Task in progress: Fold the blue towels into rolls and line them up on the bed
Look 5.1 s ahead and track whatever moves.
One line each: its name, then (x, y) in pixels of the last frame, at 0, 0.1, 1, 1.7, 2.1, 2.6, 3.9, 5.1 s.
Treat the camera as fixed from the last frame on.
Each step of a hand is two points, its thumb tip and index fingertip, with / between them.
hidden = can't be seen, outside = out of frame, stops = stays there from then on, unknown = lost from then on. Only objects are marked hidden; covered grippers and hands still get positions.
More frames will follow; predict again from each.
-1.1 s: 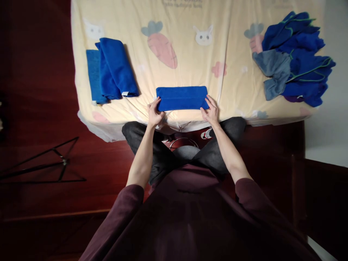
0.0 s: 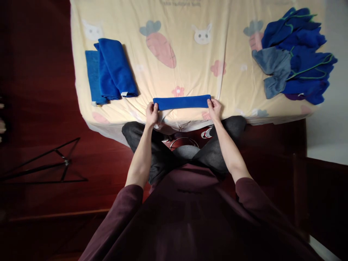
royal blue folded towel: (182, 102) (182, 102) (182, 102) (182, 103) (181, 102) (182, 101) (118, 87) (121, 86)
left hand: (156, 103)/(157, 106) (156, 102)/(157, 107) (160, 101)/(157, 101) (173, 106)/(174, 99) (172, 109)/(172, 112) (176, 94)/(175, 101) (102, 82)/(95, 76) (103, 78)/(98, 71)
right hand: (208, 98)/(207, 103) (208, 98)/(207, 103) (207, 99)/(208, 99) (191, 107)/(191, 98) stops

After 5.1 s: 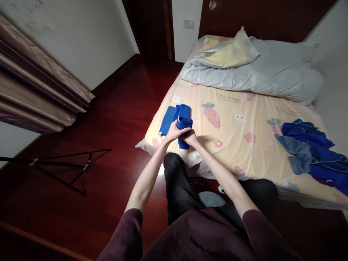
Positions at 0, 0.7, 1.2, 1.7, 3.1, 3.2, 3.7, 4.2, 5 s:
long grey-blue towel: (297, 152) (297, 152) (297, 152) (297, 152) (242, 163) (244, 162) (250, 164) (245, 167) (210, 167)
left hand: (191, 128)/(186, 123) (177, 137)/(165, 125) (179, 169)/(177, 167) (180, 169)/(178, 166) (218, 193)/(214, 192) (217, 194)/(214, 193) (222, 192)/(229, 190) (216, 197)/(230, 195) (198, 159)/(212, 147)
right hand: (176, 135)/(180, 131) (196, 148)/(207, 132) (265, 175)/(263, 175) (295, 170)/(295, 168) (243, 181)/(243, 179) (241, 181)/(239, 182) (224, 192)/(220, 184) (226, 195)/(223, 192) (281, 208)/(281, 207)

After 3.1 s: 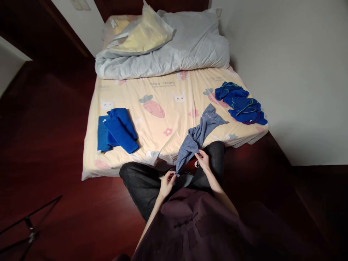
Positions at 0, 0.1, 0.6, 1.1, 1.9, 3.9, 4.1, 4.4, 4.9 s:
long grey-blue towel: (197, 137) (198, 136) (197, 135) (194, 140) (168, 156) (154, 139) (174, 127) (182, 126) (189, 124)
left hand: (177, 174)/(176, 174) (176, 176)/(177, 175) (173, 173)/(177, 168) (166, 181)/(177, 172) (102, 167)/(106, 150) (40, 140)/(50, 133) (64, 131)/(71, 128) (74, 134)/(83, 132) (118, 107)/(115, 111)
right hand: (194, 152)/(197, 151) (193, 154)/(194, 154) (175, 172)/(170, 168) (180, 172)/(177, 172) (221, 158)/(222, 157) (244, 108)/(248, 108) (257, 96)/(258, 101) (265, 97)/(265, 96) (243, 82)/(250, 86)

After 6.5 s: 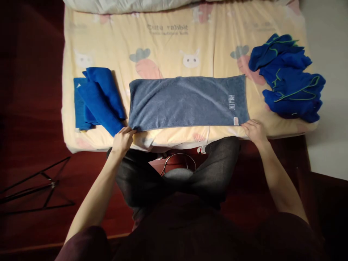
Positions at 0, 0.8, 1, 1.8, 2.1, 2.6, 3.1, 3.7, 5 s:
left hand: (131, 135)/(138, 133) (148, 122)/(150, 115) (164, 108)/(161, 94) (158, 116)/(154, 105) (148, 117)/(144, 108) (130, 89)/(129, 89) (134, 82)/(131, 82) (149, 91)/(147, 84) (148, 95)/(145, 83)
right hand: (243, 125)/(240, 128) (225, 114)/(222, 108) (175, 109)/(172, 97) (197, 113)/(200, 104) (228, 115)/(234, 106) (230, 115)/(234, 105) (230, 116)/(234, 106) (230, 116)/(233, 106) (224, 92)/(227, 84)

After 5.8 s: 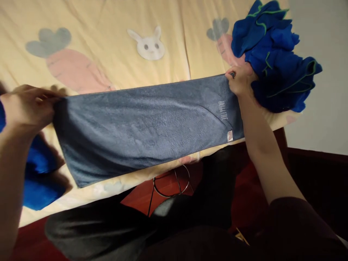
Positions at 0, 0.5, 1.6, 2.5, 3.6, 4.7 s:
long grey-blue towel: (158, 125) (163, 126) (163, 126) (163, 126) (163, 126) (168, 124)
left hand: (58, 97)/(61, 90) (85, 112)/(63, 95) (121, 194)/(124, 178) (78, 111)/(68, 96) (102, 231)/(90, 221) (155, 93)/(160, 92)
right hand: (228, 68)/(229, 75) (214, 84)/(218, 74) (218, 140)/(216, 130) (216, 135)/(233, 128) (173, 169)/(172, 164) (178, 156)/(175, 156)

